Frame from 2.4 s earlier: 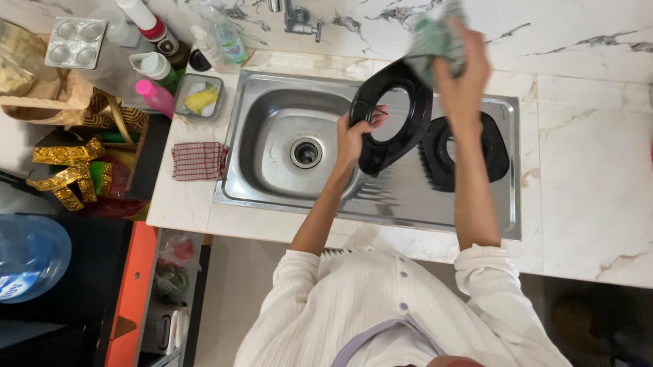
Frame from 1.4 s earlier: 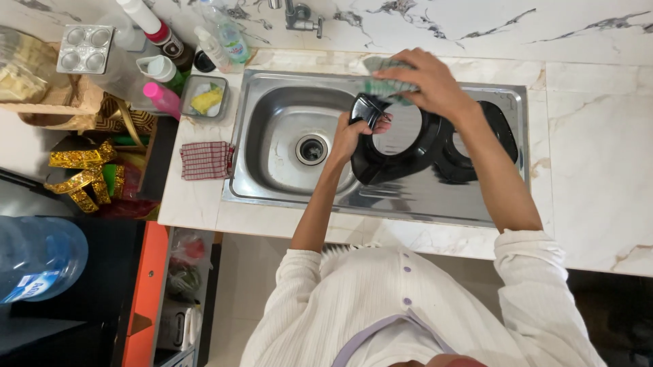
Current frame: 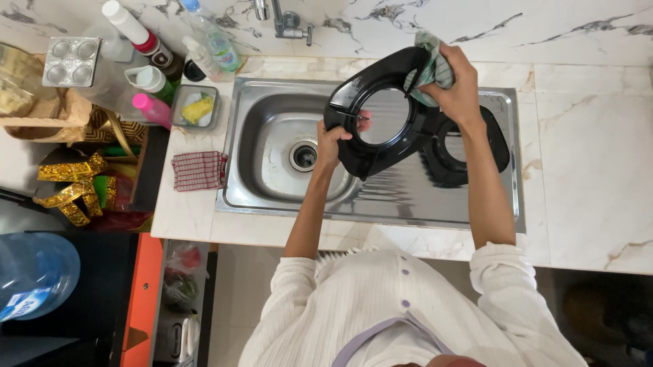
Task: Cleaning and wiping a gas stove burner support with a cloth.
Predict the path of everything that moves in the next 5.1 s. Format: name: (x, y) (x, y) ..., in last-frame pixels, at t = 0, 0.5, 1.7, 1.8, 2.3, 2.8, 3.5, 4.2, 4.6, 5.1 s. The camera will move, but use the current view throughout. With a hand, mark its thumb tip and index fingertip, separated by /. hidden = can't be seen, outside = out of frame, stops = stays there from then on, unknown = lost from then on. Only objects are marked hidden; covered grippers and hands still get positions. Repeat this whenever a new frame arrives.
black burner support: (384, 114) (387, 123) (386, 139) (386, 127) (393, 117) (393, 113) (382, 87) (377, 86) (387, 83) (386, 86)
green striped cloth: (432, 67) (412, 77) (397, 101) (419, 79) (442, 74) (461, 67) (397, 130) (394, 130) (389, 115) (365, 131)
left hand: (345, 135)/(356, 113) (353, 136)/(367, 119) (361, 136)/(377, 123) (358, 136)/(374, 122) (355, 135)/(368, 116) (349, 135)/(363, 110) (355, 124)/(357, 94) (352, 123)/(353, 92) (350, 103)/(364, 93) (342, 105)/(364, 96)
right hand: (419, 87)/(431, 50) (427, 81)/(418, 48) (411, 104)/(385, 84) (425, 87)/(405, 65) (428, 87)/(443, 48) (449, 80)/(461, 54) (400, 145)/(397, 121) (401, 144)/(393, 121) (401, 126)/(400, 100) (370, 142)/(364, 111)

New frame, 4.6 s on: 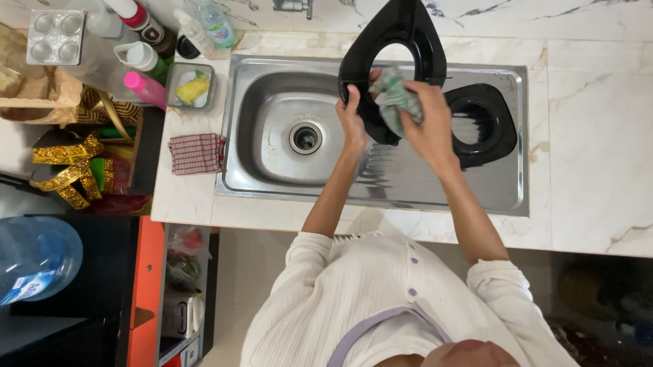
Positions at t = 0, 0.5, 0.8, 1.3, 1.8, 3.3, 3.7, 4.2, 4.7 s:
black burner support: (393, 65) (392, 68) (399, 71) (414, 105) (391, 115) (374, 78) (368, 65) (368, 65) (391, 61)
green striped cloth: (396, 99) (370, 116) (371, 104) (373, 62) (401, 65) (458, 59) (422, 83) (428, 75) (390, 100)
left hand: (354, 87)/(368, 76) (346, 88)/(368, 79) (344, 88)/(369, 78) (368, 101)/(382, 102) (368, 105)/(384, 102) (307, 90)/(341, 74) (305, 103)/(332, 76) (303, 105)/(331, 75) (328, 76)/(347, 70)
right hand: (407, 111)/(407, 83) (375, 128)/(369, 95) (372, 125)/(368, 90) (378, 83)/(376, 51) (392, 57)/(399, 55) (452, 48)/(456, 32) (417, 74)/(429, 63) (422, 69)/(428, 60) (395, 116)/(395, 105)

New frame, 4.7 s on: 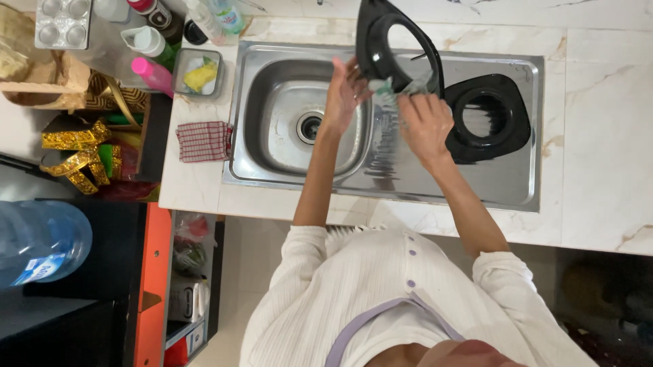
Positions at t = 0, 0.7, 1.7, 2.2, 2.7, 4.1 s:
black burner support: (402, 51) (422, 97) (468, 101) (553, 161) (601, 229) outside
green striped cloth: (400, 92) (396, 78) (471, 121) (581, 158) outside outside
left hand: (337, 67)/(357, 60) (379, 106)/(385, 101) (436, 116)/(446, 120) (530, 168)/(515, 178) outside/(643, 240) outside
right hand: (406, 109)/(405, 97) (403, 94)/(405, 71) (451, 140)/(473, 126) (562, 165)/(588, 155) outside outside

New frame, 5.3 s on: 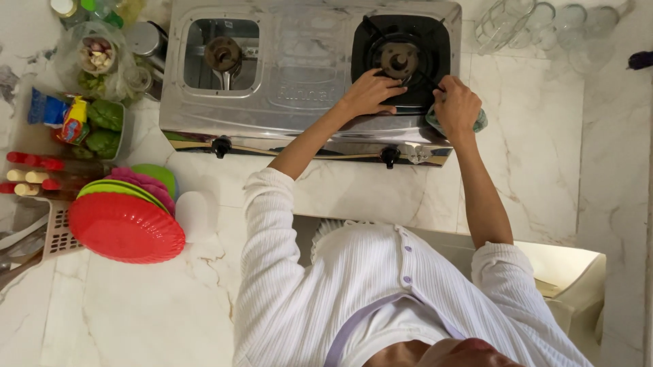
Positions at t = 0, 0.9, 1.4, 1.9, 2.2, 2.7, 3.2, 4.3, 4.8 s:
green striped cloth: (454, 120) (463, 123) (454, 126) (452, 128) (451, 130) (277, 180) outside outside outside
left hand: (395, 115)/(406, 88) (401, 114)/(411, 96) (371, 93)/(364, 79) (361, 89)/(360, 81) (359, 93)/(358, 82) (263, 184)/(263, 155) outside outside outside
right hand: (438, 90)/(443, 89) (443, 97)/(449, 93) (439, 97)/(447, 93) (436, 99)/(443, 98) (446, 101)/(452, 95) (282, 168)/(280, 155) outside outside outside

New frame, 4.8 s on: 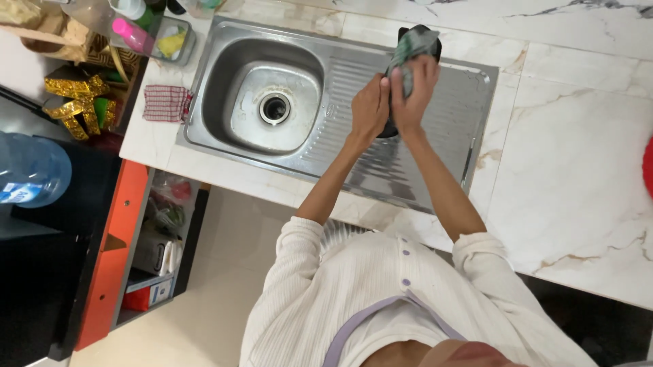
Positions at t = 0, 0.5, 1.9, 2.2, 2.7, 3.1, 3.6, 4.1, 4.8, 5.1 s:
black burner support: (408, 80) (427, 78) (424, 47) (427, 48) (425, 48) (418, 42) (415, 38) (413, 64) (422, 92) (411, 104)
green striped cloth: (412, 55) (420, 47) (434, 92) (406, 46) (405, 43) (444, 80) (431, 84) (443, 12) (422, 32) (458, 69)
left hand: (381, 76)/(386, 83) (389, 76)/(391, 76) (377, 56)/(390, 48) (384, 61)/(395, 47) (382, 57)/(391, 40) (361, 51)/(381, 55) (358, 57)/(377, 63) (372, 70)/(379, 84) (384, 71)/(382, 80) (373, 77)/(366, 92)
right hand: (400, 62)/(409, 59) (414, 55)/(422, 47) (430, 98)/(437, 94) (400, 77)/(400, 61) (396, 71)/(398, 55) (428, 98)/(432, 88) (426, 89)/(433, 85) (444, 4)/outside (434, 39)/(451, 18) (437, 76)/(447, 46)

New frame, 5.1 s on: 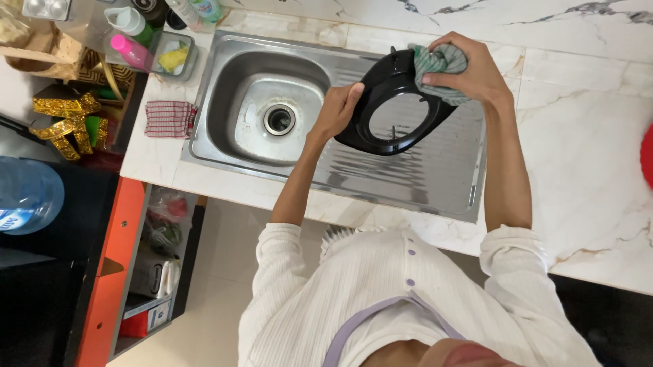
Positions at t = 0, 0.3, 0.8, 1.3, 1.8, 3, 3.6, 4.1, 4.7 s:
black burner support: (398, 107) (402, 112) (392, 71) (392, 71) (397, 63) (388, 59) (365, 51) (387, 59) (392, 56)
green striped cloth: (441, 71) (444, 73) (436, 85) (398, 120) (396, 118) (414, 105) (435, 102) (417, 72) (420, 78)
left hand: (360, 82)/(354, 97) (367, 83)/(358, 95) (340, 61)/(333, 52) (367, 98)/(381, 78) (370, 97)/(368, 62) (366, 75)/(376, 55) (355, 76)/(353, 51) (363, 80)/(370, 52) (368, 83)/(379, 51)
right hand: (421, 79)/(430, 50) (427, 92)/(428, 56) (433, 97)/(435, 75) (395, 118)/(400, 100) (388, 128)/(395, 107) (410, 110)/(406, 97) (423, 98)/(442, 86) (407, 104)/(405, 88) (414, 96)/(415, 86)

